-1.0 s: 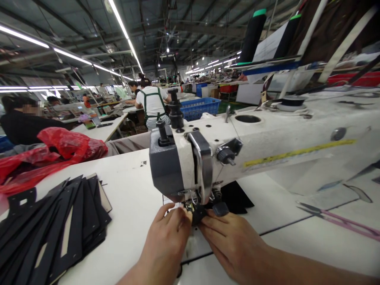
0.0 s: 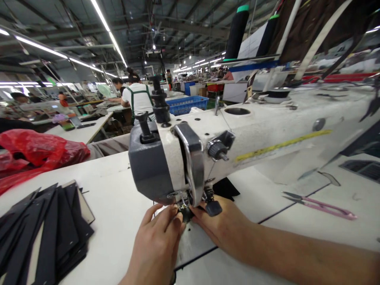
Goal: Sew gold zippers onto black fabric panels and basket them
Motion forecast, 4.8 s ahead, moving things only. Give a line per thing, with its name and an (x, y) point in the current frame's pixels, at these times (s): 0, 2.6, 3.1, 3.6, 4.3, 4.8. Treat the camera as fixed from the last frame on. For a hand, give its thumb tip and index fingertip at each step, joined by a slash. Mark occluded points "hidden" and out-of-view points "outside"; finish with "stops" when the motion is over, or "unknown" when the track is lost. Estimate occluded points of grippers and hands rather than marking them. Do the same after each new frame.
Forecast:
black fabric panel with gold zipper and slotted trim: (217, 192) (234, 243) (235, 223) (238, 232) (226, 212) (233, 210)
left hand: (182, 220)/(187, 221) outside outside/(270, 261) (181, 235)/(187, 227) (180, 228)/(186, 226) (181, 227)/(187, 221)

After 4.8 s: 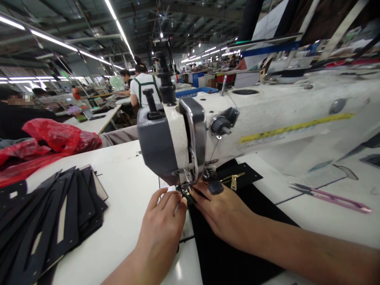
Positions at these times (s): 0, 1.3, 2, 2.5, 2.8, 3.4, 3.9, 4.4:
black fabric panel with gold zipper and slotted trim: (235, 194) (239, 187) (213, 203) (217, 240) outside (228, 274) (226, 234) (231, 238)
left hand: (183, 207)/(189, 203) (180, 197)/(186, 201) (178, 206)/(183, 207) (179, 240)/(186, 230) (195, 239)/(204, 229) (193, 216)/(197, 222) (184, 272)/(200, 274) (186, 234)/(193, 232)
right hand: (199, 202)/(189, 198) (197, 194)/(188, 196) (206, 216)/(202, 195) unknown

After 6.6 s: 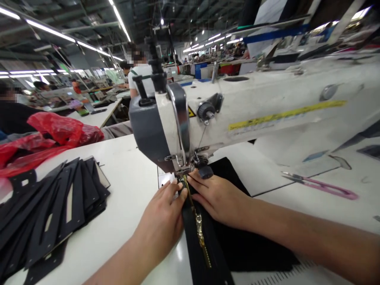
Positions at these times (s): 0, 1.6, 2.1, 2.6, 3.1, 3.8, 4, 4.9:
black fabric panel with gold zipper and slotted trim: (223, 234) hidden hidden (207, 212) (219, 196) (209, 185) (213, 179) (211, 178)

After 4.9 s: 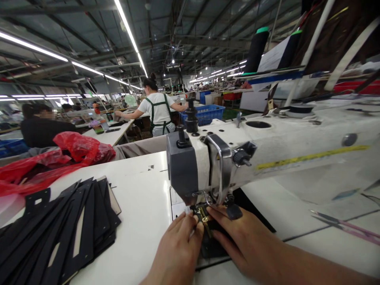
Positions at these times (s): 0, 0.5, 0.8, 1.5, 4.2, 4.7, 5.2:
black fabric panel with gold zipper and slotted trim: (235, 214) (232, 210) (229, 212) (233, 214) (259, 251) (243, 225) (246, 235)
left hand: (203, 235)/(207, 226) (201, 238)/(209, 226) (196, 235)/(210, 227) (203, 253)/(212, 243) (188, 258)/(208, 262) (268, 275)/(280, 268) (193, 239)/(200, 227)
right hand: (221, 231)/(203, 213) (208, 213)/(211, 213) (206, 202)/(207, 207) (223, 246)/(206, 234) unknown

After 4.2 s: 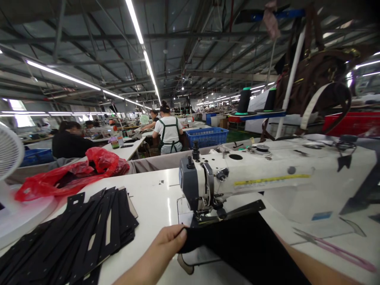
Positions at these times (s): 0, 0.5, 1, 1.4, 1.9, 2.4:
black fabric panel with gold zipper and slotted trim: (237, 237) (237, 235) (236, 237) (242, 228) (247, 231) (246, 228)
left hand: (193, 236)/(206, 248) (255, 275)/(264, 270) (196, 238)/(202, 229) (196, 232)/(203, 231) (198, 230)/(202, 229) (198, 222)/(199, 225)

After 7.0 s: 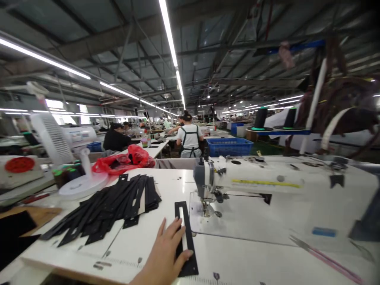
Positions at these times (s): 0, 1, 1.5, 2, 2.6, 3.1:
black slotted trim strip: (185, 236) (186, 236) (185, 239) (170, 236) (171, 231) (171, 231)
left hand: (188, 253)/(188, 229) (150, 191)/(148, 182) (195, 257)/(194, 224) (179, 256)/(180, 228) (186, 266)/(200, 260) (210, 258)/(217, 248)

